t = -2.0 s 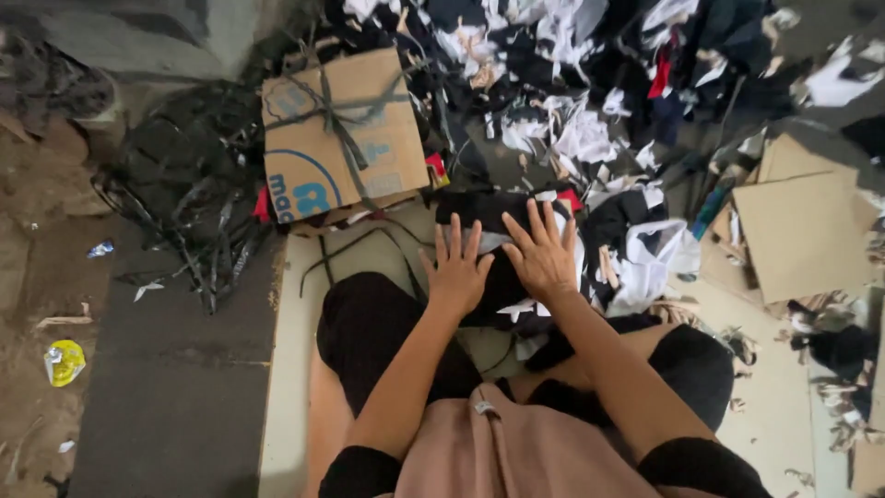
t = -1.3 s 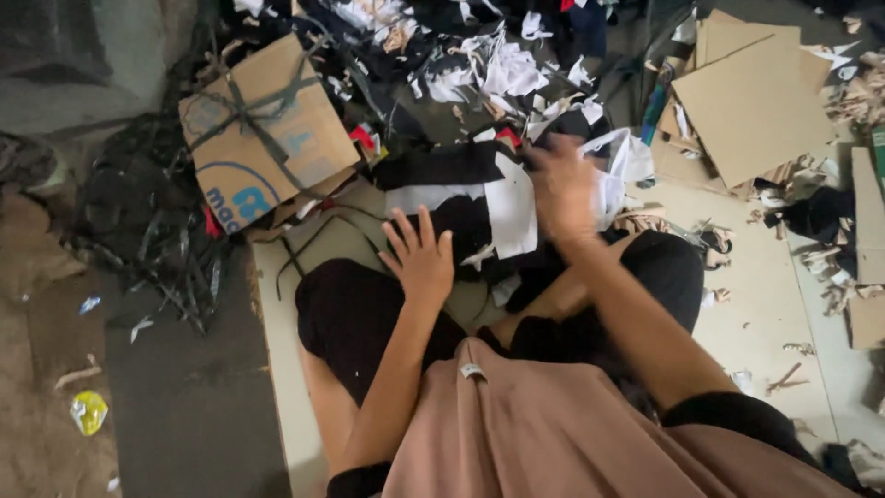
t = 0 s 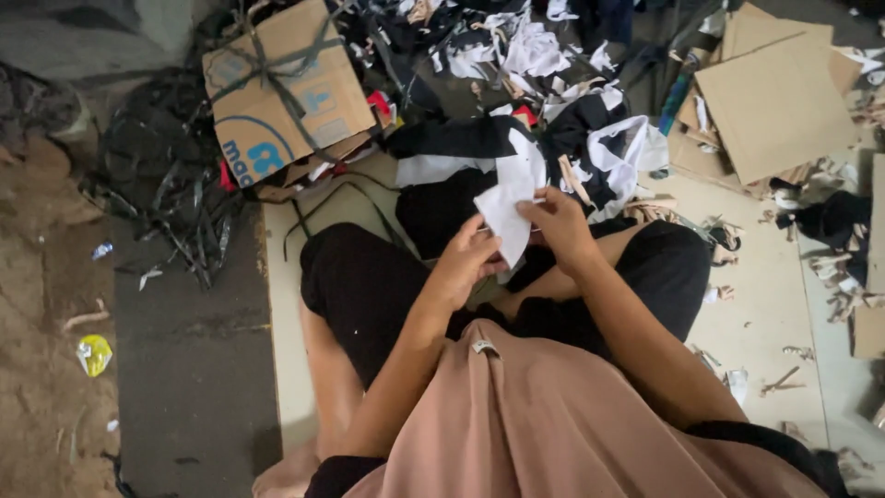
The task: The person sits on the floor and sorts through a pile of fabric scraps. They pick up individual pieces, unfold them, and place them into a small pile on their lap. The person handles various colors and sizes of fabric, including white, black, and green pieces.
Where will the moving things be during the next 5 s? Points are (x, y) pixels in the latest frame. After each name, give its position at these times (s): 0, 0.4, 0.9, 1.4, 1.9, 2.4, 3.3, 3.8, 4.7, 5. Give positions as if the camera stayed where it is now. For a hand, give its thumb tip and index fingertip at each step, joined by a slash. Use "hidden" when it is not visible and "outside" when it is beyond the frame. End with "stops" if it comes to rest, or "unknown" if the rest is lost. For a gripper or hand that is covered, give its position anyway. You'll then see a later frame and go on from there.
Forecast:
small white fabric scrap: (506, 219) (501, 196) (501, 214) (489, 204) (499, 212) stops
long white fabric strip: (617, 158) (617, 158) (617, 158) (617, 158) (618, 149) (557, 224) (541, 204) (517, 242) (454, 183) (448, 168)
left hand: (499, 238)/(488, 212) (482, 221)/(464, 189) (468, 227)/(451, 202) (448, 234)/(439, 210) (496, 230)/(493, 206) (526, 258)/(525, 243) (488, 244)/(486, 220) (522, 250)/(525, 228) (390, 200)/(391, 194) (389, 187)/(386, 183)
right hand: (514, 205)/(522, 199) (517, 199)/(529, 188) (519, 230)/(515, 208) (475, 230)/(473, 191) (600, 175)/(607, 168) (534, 274)/(521, 267) (528, 216)/(539, 224) (522, 241)/(516, 242) (516, 184)/(517, 179) (508, 162)/(518, 143)

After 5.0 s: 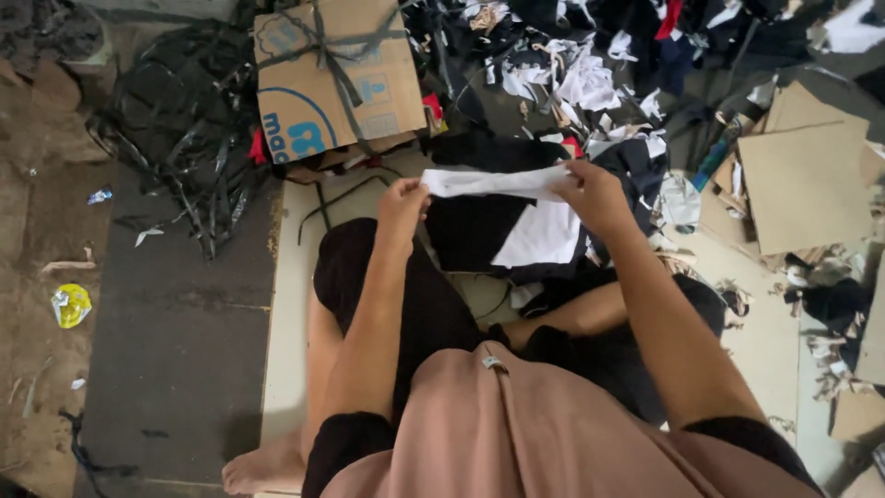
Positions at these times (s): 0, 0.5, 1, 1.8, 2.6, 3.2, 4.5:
long black fabric strip: hidden hidden (655, 205) (715, 246) (609, 269) (737, 294) (528, 207)
left hand: (428, 189)/(423, 184) (474, 213)/(451, 185) (479, 218)/(455, 180) (600, 229)/(603, 222) (471, 218)/(479, 195) (506, 242)/(477, 173) (430, 215)/(423, 196)
right hand: (552, 187)/(564, 169) (490, 211)/(495, 179) (627, 198)/(633, 197) (636, 233)/(570, 242) (630, 211)/(629, 233) (602, 206)/(594, 190) (574, 209)/(579, 201)

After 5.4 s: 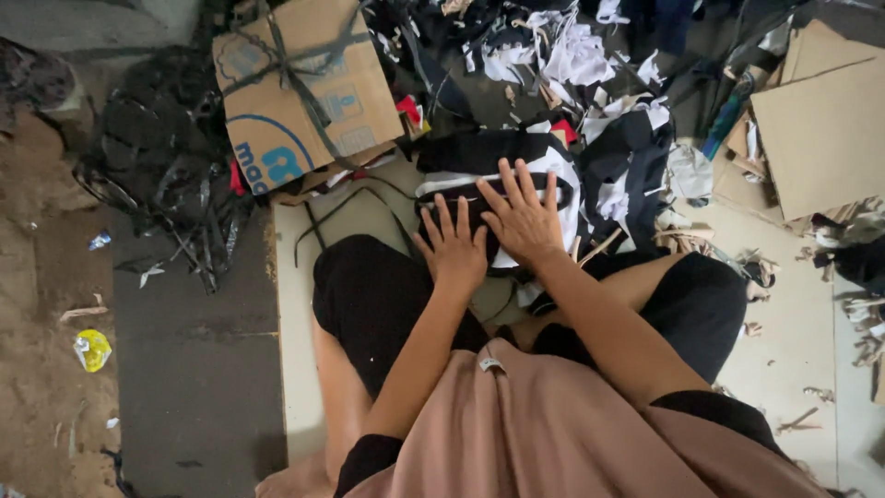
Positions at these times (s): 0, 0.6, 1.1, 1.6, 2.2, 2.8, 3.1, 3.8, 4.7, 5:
long black fabric strip: (463, 192) (592, 214) (592, 214) (592, 214) hidden hidden hidden hidden hidden hidden
black fabric scrap: hidden (616, 147) (610, 175) (596, 171) (549, 149) (541, 174) (509, 204) (499, 192) stops
left hand: (483, 226)/(460, 197) (521, 222)/(500, 182) (599, 180)/(572, 150) (541, 174)/(547, 140) (537, 203)/(523, 149) (494, 202)/(503, 159) (435, 220)/(409, 188) (492, 213)/(476, 179) (481, 240)/(455, 211) (489, 221)/(463, 187)
right hand: (481, 213)/(477, 180) (601, 152)/(611, 162) (590, 207)/(584, 182) (612, 167)/(615, 171) (551, 180)/(574, 120) (573, 186)/(590, 170) (507, 235)/(503, 222) (487, 203)/(482, 172) (454, 159)/(460, 151) (473, 194)/(462, 162)

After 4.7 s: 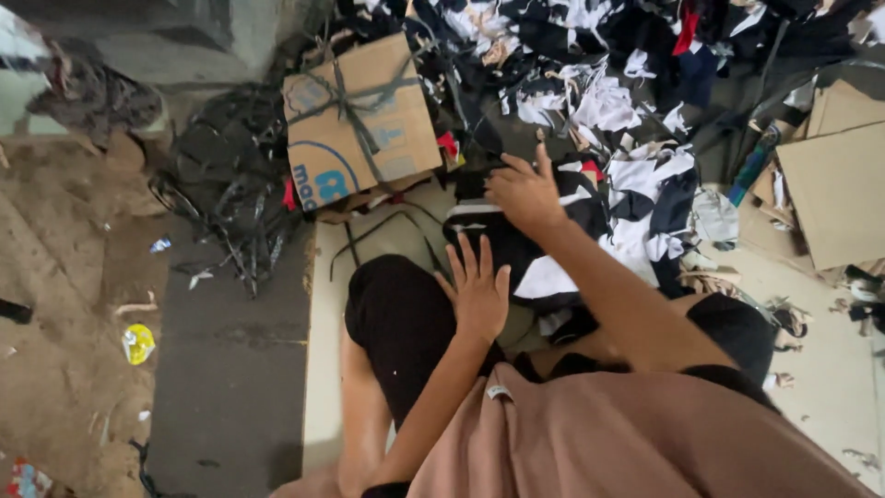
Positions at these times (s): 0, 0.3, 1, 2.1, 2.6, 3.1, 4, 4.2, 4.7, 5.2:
dark navy fabric scrap: hidden hidden hidden (651, 226) (535, 250) (515, 262) stops
ragged white fabric scrap: hidden hidden hidden hidden hidden hidden (649, 254) (638, 250) (652, 227) (605, 267)
left hand: (506, 268)/(483, 239) (515, 250)/(493, 217) (520, 233)/(499, 202) (623, 231)/(628, 231) (494, 247)/(503, 238) (482, 266)/(451, 241) (514, 269)/(491, 240) (533, 267)/(516, 233) (599, 278)/(578, 239) (593, 279)/(594, 244)
right hand: (485, 192)/(491, 185) (501, 224)/(493, 194) (529, 216)/(520, 195) (625, 268)/(623, 255) (573, 267)/(573, 242) (542, 266)/(540, 230) (569, 239)/(563, 219) (623, 273)/(633, 262) (653, 257)/(658, 257) (671, 261)/(616, 285)

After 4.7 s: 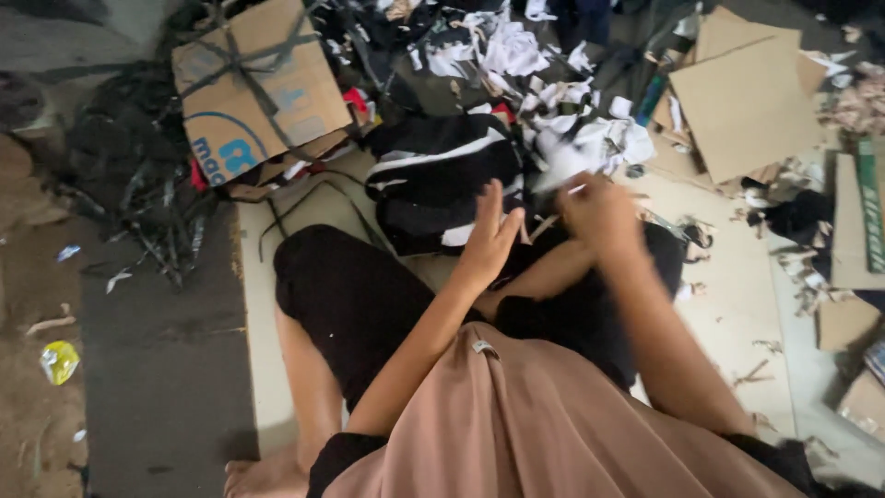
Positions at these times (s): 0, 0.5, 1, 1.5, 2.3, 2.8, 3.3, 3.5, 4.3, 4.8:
ragged white fabric scrap: (563, 163) (519, 204) (460, 144) (444, 198) (445, 200) (451, 195) (451, 195) (451, 195) (451, 195) hidden
square cardboard sheet: (751, 106) (751, 106) (751, 106) (751, 106) (751, 106) (751, 106) (751, 106) (751, 97) (512, 106) (442, 174)
left hand: (517, 217)/(495, 183) (504, 213)/(503, 181) (420, 175)/(421, 143) (400, 212)/(384, 184) (452, 216)/(437, 182) (549, 180)/(558, 137) (678, 161)/(715, 123) (672, 156)/(710, 119) (455, 173)/(459, 141) (410, 232)/(391, 205)
right hand: (568, 192)/(574, 192) (579, 190)/(538, 225) (486, 148)/(488, 132) (484, 187)/(493, 174) (442, 187)/(439, 158) (556, 163)/(561, 122) (681, 178)/(706, 140) (693, 171)/(712, 135) (535, 175)/(515, 159) (481, 247)/(462, 228)

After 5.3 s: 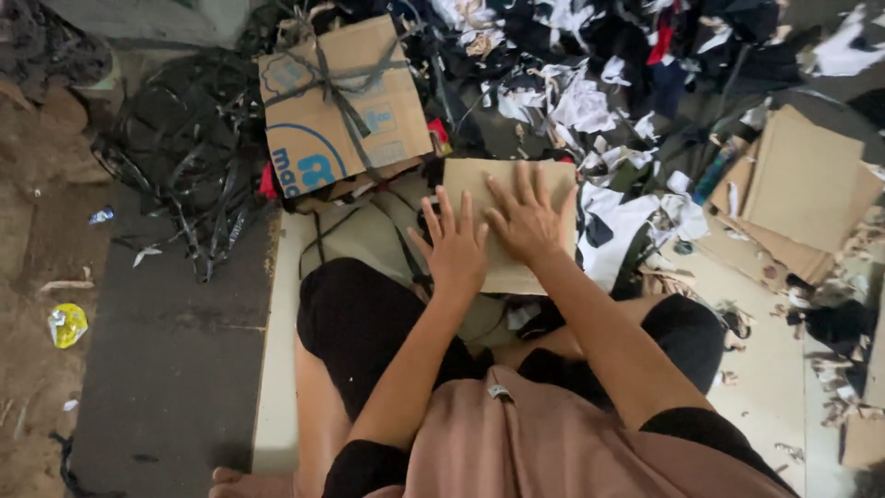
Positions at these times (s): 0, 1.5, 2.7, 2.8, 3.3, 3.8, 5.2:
wide white fabric scrap: (613, 232) (613, 232) (598, 288) (606, 296) (613, 298) (513, 201) (488, 252)
left hand: (483, 226)/(466, 194) (490, 207)/(473, 179) (616, 269)/(610, 244) (615, 274)/(612, 250) (584, 307)/(589, 278) (482, 218)/(482, 184) (476, 269)/(460, 226)
right hand: (486, 208)/(490, 180) (496, 203)/(494, 176) (609, 302)/(631, 252) (625, 293)/(653, 249) (627, 275)/(627, 269) (562, 216)/(566, 214) (496, 224)/(506, 213)

